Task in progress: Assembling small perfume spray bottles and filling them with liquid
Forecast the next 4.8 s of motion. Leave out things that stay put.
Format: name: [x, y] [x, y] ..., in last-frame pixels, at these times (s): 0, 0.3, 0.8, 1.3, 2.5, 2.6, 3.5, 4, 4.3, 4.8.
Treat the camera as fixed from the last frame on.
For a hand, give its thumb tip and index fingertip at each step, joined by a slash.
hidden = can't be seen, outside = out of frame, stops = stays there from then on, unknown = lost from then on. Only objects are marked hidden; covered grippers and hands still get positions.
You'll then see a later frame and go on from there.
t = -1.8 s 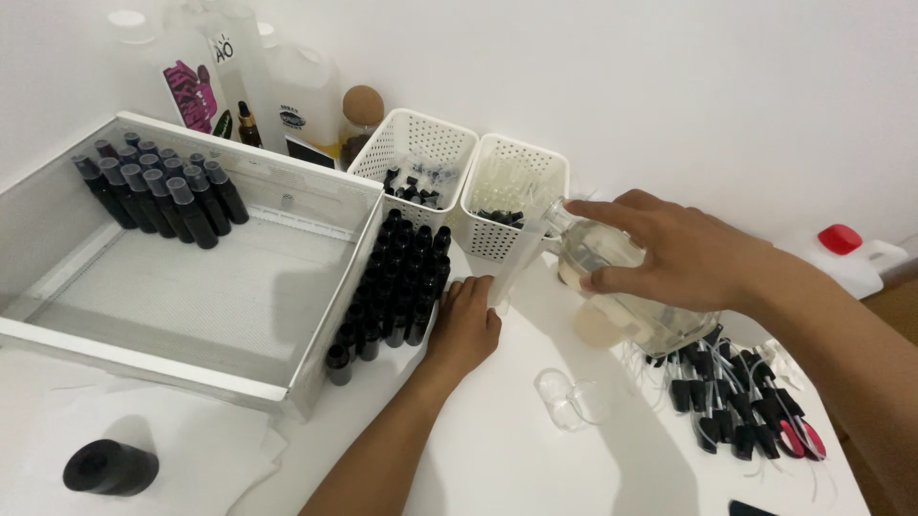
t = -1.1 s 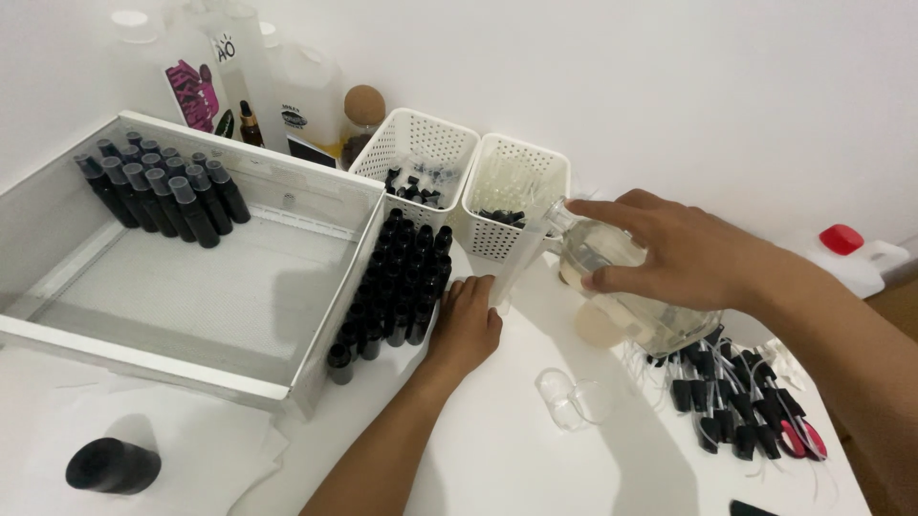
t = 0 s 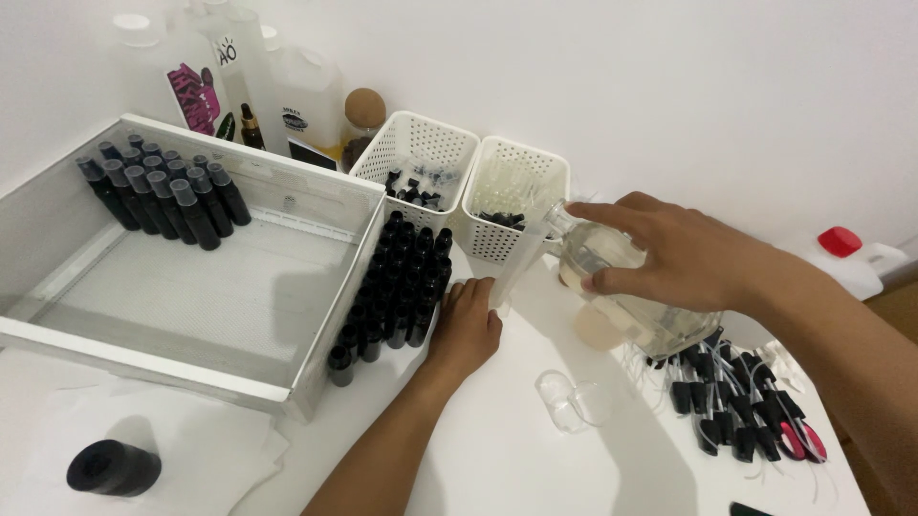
clear glass bottle of yellowish liquid: [630, 285] [629, 285] [624, 285] [580, 286] [565, 282] stops
plastic squeeze wash bottle: hidden hidden hidden [661, 280] [661, 280] [661, 280] [648, 295] [661, 322] [653, 323] [644, 328]
right hand: [587, 281]/[568, 203] [588, 282]/[568, 204] [586, 284]/[571, 205] [555, 305]/[583, 227] [570, 298]/[609, 217] [571, 298]/[607, 224] [611, 318]/[653, 299] [642, 352]/[678, 308] [635, 356]/[673, 314] [627, 358]/[665, 313]

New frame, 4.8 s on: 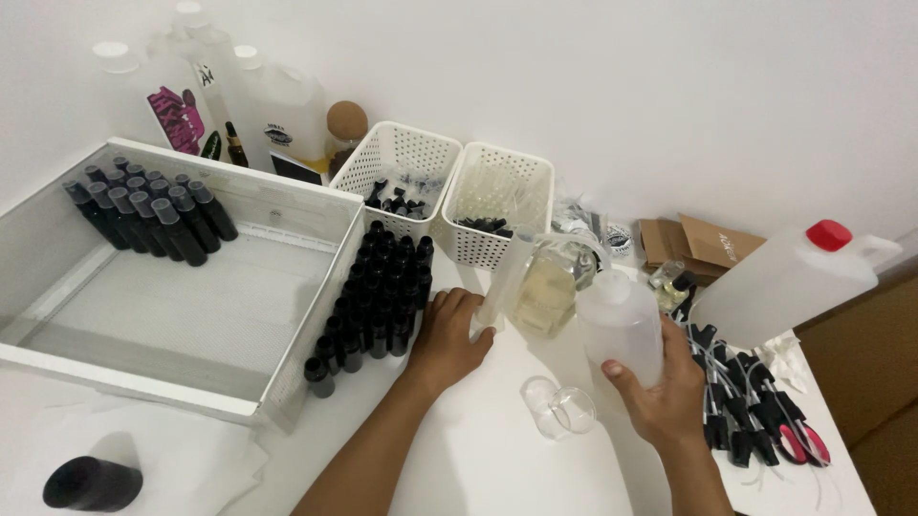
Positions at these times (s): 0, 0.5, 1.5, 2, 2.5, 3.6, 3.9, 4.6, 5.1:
plastic squeeze wash bottle: [621, 333] [625, 334] [627, 335] [626, 335] [623, 335] [619, 337] [619, 337] [642, 313] [607, 292]
left hand: [490, 331]/[482, 310] [489, 332]/[483, 311] [489, 332]/[483, 309] [490, 332]/[483, 312] [489, 332]/[483, 313] [490, 332]/[483, 314] [490, 331]/[484, 312] [478, 323]/[479, 285] [469, 299]/[479, 290]
right hand: [612, 363]/[651, 316] [615, 361]/[652, 316] [618, 359]/[654, 315] [617, 360]/[651, 315] [615, 360]/[648, 317] [610, 360]/[642, 315] [608, 359]/[640, 317] [614, 327]/[659, 303] [651, 344]/[680, 326]

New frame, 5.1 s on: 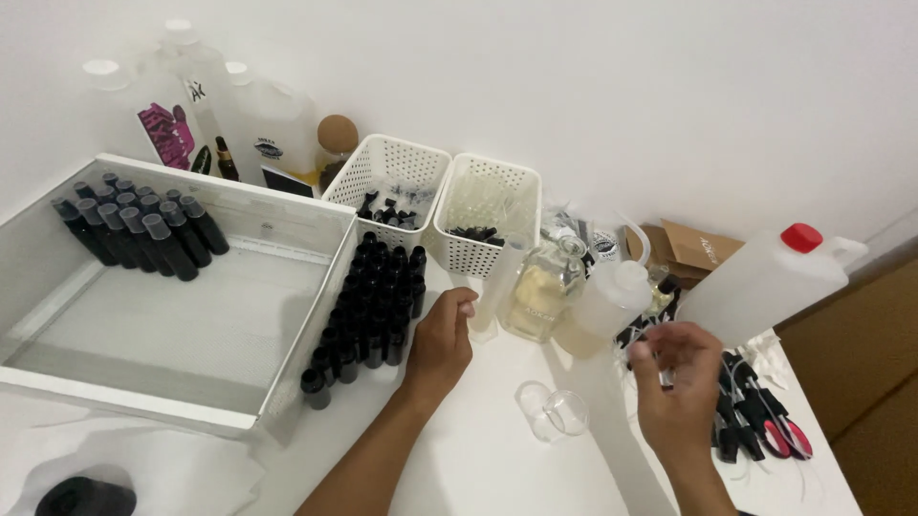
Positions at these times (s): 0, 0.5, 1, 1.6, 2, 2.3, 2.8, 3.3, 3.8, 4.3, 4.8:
clear graduated cylinder: [496, 287] [496, 287] [508, 276] [612, 297] [579, 297] [564, 286] [561, 282] [562, 277] [560, 279] [558, 275] [559, 270]
small clear glass beaker: [552, 411] [508, 343] [460, 298] [475, 304] [494, 301] stops
left hand: [462, 307]/[473, 297] [532, 380]/[506, 310] [475, 320]/[443, 280] [483, 323]/[461, 290] [498, 329]/[473, 294] stops
right hand: [639, 347]/[666, 329] [513, 360]/[531, 312] [497, 270]/[515, 255] [614, 277]/[590, 262] [572, 292]/[556, 261] [564, 290]/[546, 262] [559, 286]/[541, 262] [559, 284]/[541, 257] [557, 287]/[542, 265] [555, 283]/[538, 261] [557, 273]/[540, 251]

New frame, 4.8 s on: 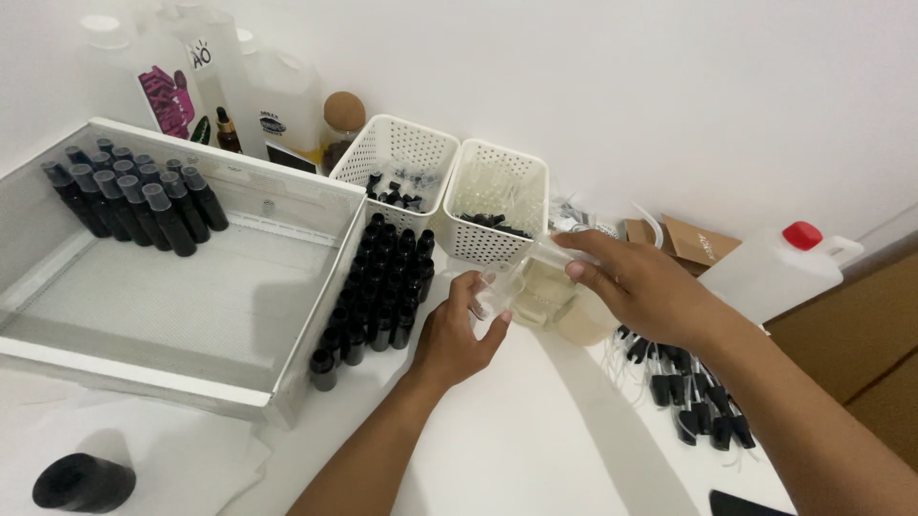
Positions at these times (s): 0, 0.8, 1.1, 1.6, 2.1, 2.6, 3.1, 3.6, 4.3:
clear graduated cylinder: [571, 258] [572, 257] [571, 254] [573, 251] [574, 247] [574, 245] [576, 242] stops
right hand: [573, 260]/[554, 238] [572, 259]/[554, 236] [573, 261]/[555, 238] [575, 257]/[555, 234] [577, 254]/[561, 230] [578, 250]/[562, 227] [579, 255]/[565, 232] [581, 250]/[567, 229] [579, 243]/[564, 221]

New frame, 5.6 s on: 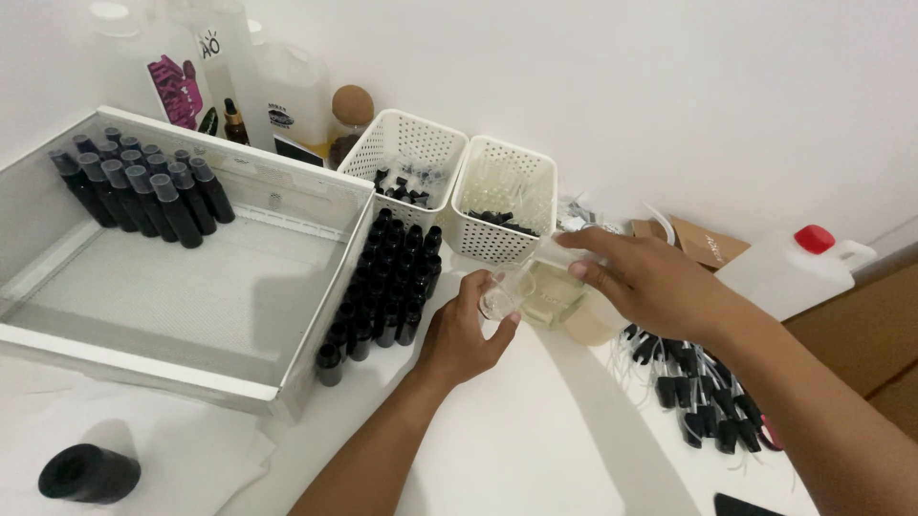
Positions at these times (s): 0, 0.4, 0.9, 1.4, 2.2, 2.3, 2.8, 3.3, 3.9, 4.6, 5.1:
clear graduated cylinder: [571, 257] [541, 276] [529, 285] [554, 249] [537, 245] stops
small clear glass beaker: [503, 294] [499, 293] [496, 296] [488, 287] [491, 287] [493, 289] [511, 304] [568, 311] [568, 326] stops
small black spray bottle without cap: hidden hidden hidden hidden [365, 372] [365, 372] [365, 372] [361, 368] [357, 364] [468, 340] [484, 204]
left hand: [513, 318]/[489, 278] [508, 316]/[489, 277] [504, 316]/[493, 275] [511, 311]/[477, 267] [502, 313]/[477, 275] [500, 314]/[476, 277] [518, 331]/[498, 285] [486, 306]/[471, 302] [309, 415]/[311, 372] [454, 342]/[443, 328] [473, 176]/[484, 170]
right hand: [580, 267]/[562, 251] [556, 282]/[543, 273] [551, 294]/[535, 279] [557, 249]/[565, 221] [524, 239]/[554, 200] [525, 241]/[567, 187] [497, 329]/[529, 274] [555, 336]/[577, 289] [560, 354]/[570, 306] stops

